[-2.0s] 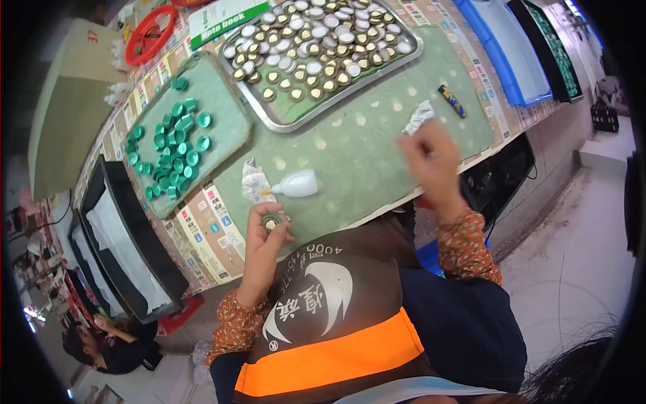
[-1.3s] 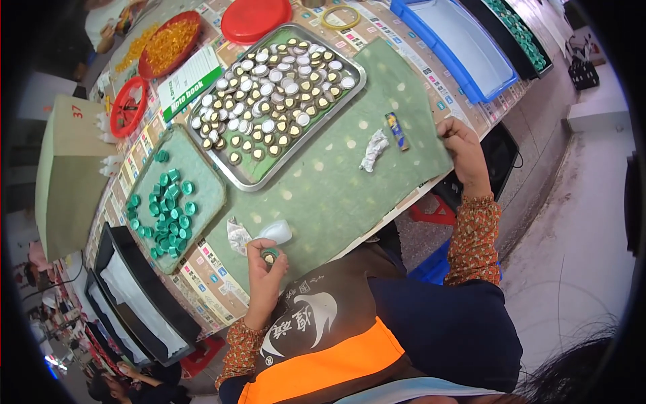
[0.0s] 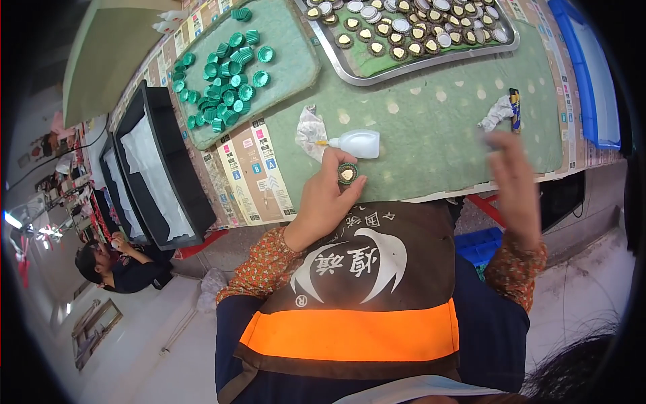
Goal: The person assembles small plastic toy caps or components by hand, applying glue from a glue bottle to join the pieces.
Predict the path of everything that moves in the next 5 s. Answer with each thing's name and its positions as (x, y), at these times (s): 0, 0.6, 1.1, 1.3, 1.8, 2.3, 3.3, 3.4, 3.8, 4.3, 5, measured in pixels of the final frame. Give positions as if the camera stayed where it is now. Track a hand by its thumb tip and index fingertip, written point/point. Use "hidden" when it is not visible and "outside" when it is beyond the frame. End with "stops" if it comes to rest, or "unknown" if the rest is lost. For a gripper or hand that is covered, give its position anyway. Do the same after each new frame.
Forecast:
green fluted plastic cup: (347, 174) (350, 178) (352, 179) (352, 179) (353, 179) (351, 181) (352, 190) (351, 190) (350, 191) (347, 193) (353, 195)
brown disc with cream heart and white underside: (347, 175) (350, 179) (352, 180) (351, 180) (351, 180) (350, 182) (351, 191) (348, 192) (349, 192) (345, 194) (351, 197)
yellow-handled craft knife: hidden (377, 176) (375, 177) (377, 178) (377, 179) (378, 178) (374, 186) (375, 184) (371, 189) stops
left hand: (362, 179)/(347, 160) (364, 183)/(353, 164) (365, 184)/(355, 167) (365, 183)/(355, 167) (365, 182)/(355, 167) (364, 185)/(355, 170) (362, 194)/(358, 179) (361, 195)/(356, 180) stops
right hand: (496, 153)/(488, 138) (390, 186)/(393, 178) (383, 184)/(390, 178) (385, 186)/(390, 179) (384, 185)/(389, 179) (385, 182)/(387, 187) (388, 190)/(393, 184) (382, 183)/(387, 179) (383, 197)/(389, 189) (375, 192)/(380, 200) (379, 191)/(385, 191)

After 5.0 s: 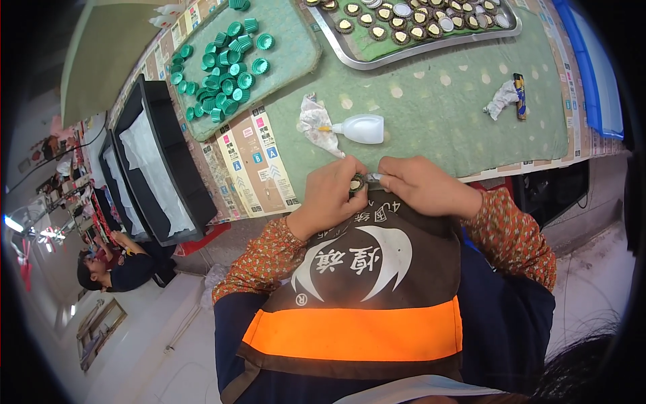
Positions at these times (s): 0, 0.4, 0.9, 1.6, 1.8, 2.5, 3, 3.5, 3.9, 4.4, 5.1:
green fluted plastic cup: (356, 184) (351, 185) (348, 185) (351, 189) (351, 188) (362, 188) (340, 175) (315, 161) (294, 150) (270, 166) (305, 159)
brown disc with cream heart and white underside: (354, 185) (349, 188) (346, 187) (350, 190) (350, 189) (350, 198) (343, 195) (337, 192) (331, 190) hidden hidden
yellow-handled craft knife: (380, 178) (379, 184) (374, 184) (372, 187) (373, 188) (372, 203) (427, 137) (457, 99) (441, 109) stops
left hand: (362, 188)/(359, 171) (361, 192)/(356, 175) (362, 191)/(355, 172) (360, 193)/(358, 175) (363, 195)/(359, 177) (366, 198)/(366, 180) (353, 182)/(352, 168) (315, 153)/(327, 133) (315, 153)/(310, 137) (285, 180)/(275, 143) (288, 170)/(303, 140)
right hand: (383, 178)/(389, 179) (381, 181)/(388, 196) (375, 182)/(382, 196) (374, 186)/(386, 200) (373, 187)/(382, 202) (374, 193)/(389, 212) (430, 143)/(431, 145) (464, 112)/(466, 89) (420, 132)/(416, 111) (343, 197)/(331, 192) (369, 192)/(363, 185)

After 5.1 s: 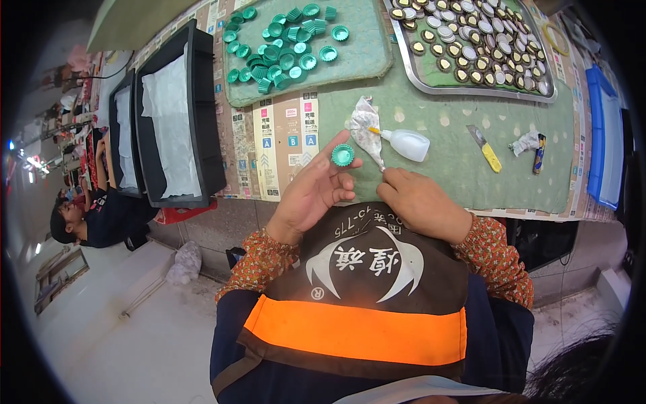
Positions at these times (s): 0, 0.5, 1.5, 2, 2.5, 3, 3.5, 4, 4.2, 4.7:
green fluted plastic cup: (343, 156) (347, 161) (350, 157) (352, 157) (355, 165) (360, 170) (360, 171) (343, 165) stops
white glue bottle with yellow nozzle: (409, 144) (409, 144) (412, 140) (411, 180) (402, 196) (398, 198) (398, 198) (418, 167) (416, 161) (405, 153)
left hand: (328, 161)/(343, 137) (328, 153)/(347, 139) (340, 163)/(354, 145) (341, 162)/(352, 142) (345, 168)/(353, 150) (352, 174)/(358, 154) (353, 176)/(358, 156) (341, 172)/(340, 156) (340, 176)/(335, 154) (339, 178)/(333, 155)
right hand: (393, 203)/(390, 195) (455, 144)/(454, 130) (417, 150)/(418, 125) (399, 192)/(404, 166) (387, 205)/(394, 177) (384, 205)/(391, 180) (383, 205)/(392, 181) (414, 169)/(415, 153) (415, 165)/(415, 145) (409, 156)/(408, 138)

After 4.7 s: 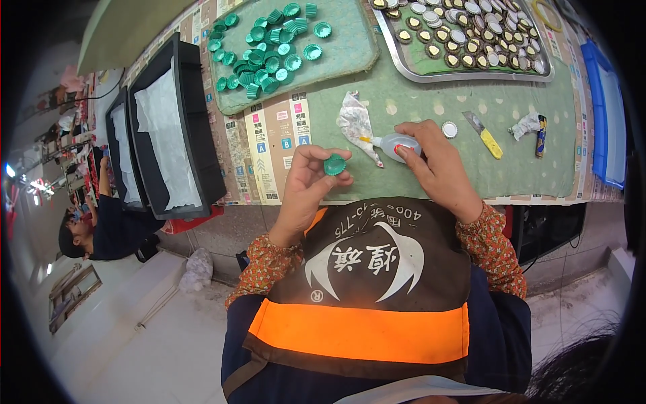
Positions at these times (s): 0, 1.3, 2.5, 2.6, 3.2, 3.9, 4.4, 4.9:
green fluted plastic cup: (334, 165) (346, 156) (354, 157) (356, 157) (350, 160) (363, 156) (365, 157) (367, 167)
brown disc with cream heart and white underside: hidden hidden hidden hidden hidden (484, 130) (478, 131) (381, 169)
left hand: (335, 177)/(327, 155) (340, 165)/(343, 142) (348, 164)/(354, 138) (350, 164)/(357, 138) (338, 163)/(357, 148) (355, 162)/(367, 141) (355, 162)/(372, 142) (363, 175)/(375, 148)
right hand: (405, 150)/(403, 131) (484, 146)/(491, 139) (548, 95)/(551, 89) (529, 87)/(532, 79) (485, 75)/(484, 69) (495, 141)/(495, 119) (482, 145)/(483, 124) (390, 182)/(389, 154)

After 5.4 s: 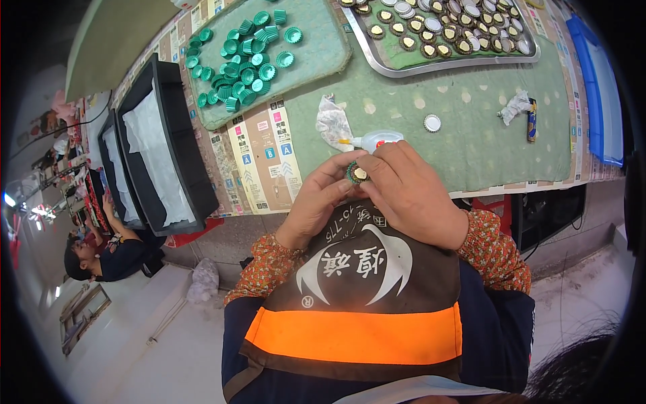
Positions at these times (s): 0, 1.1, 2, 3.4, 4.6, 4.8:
green fluted plastic cup: (354, 173) (358, 172) (361, 177) (175, 164) hidden hidden
white glue bottle with yellow nozzle: (382, 141) (382, 141) (382, 141) (382, 141) (420, 141) (405, 155)
brown disc with cream heart and white underside: (360, 174) (360, 178) (361, 182) (173, 165) hidden hidden
left hand: (350, 181)/(361, 152) (355, 180)/(353, 156) (357, 181)/(356, 168) (189, 165)/(169, 156) (269, 70)/(269, 61) (281, 61)/(278, 53)
right hand: (374, 186)/(369, 163) (373, 186)/(372, 164) (365, 187)/(373, 176) (426, 150)/(419, 147) (407, 152)/(409, 127) (396, 164)/(397, 138)

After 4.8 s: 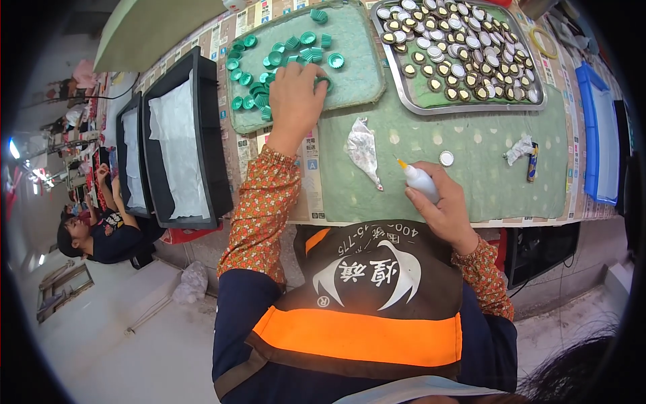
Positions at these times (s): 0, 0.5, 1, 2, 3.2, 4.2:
white glue bottle with yellow nozzle: (421, 183) (411, 165) (410, 172) (408, 218) (384, 158) (399, 190)
green fluted plastic cup: (322, 84) (385, 171) (385, 184) (370, 187) (344, 184) (343, 183)
left hand: (321, 82)/(319, 74) (382, 172)/(382, 158) (380, 192)/(387, 175) (363, 190)/(375, 170) (346, 199)/(342, 173) (342, 193)/(341, 171)
right hand: (412, 190)/(415, 167) (394, 175)/(403, 149) (395, 179)/(401, 164) (393, 223)/(401, 199) (376, 165)/(384, 146) (399, 198)/(401, 177)

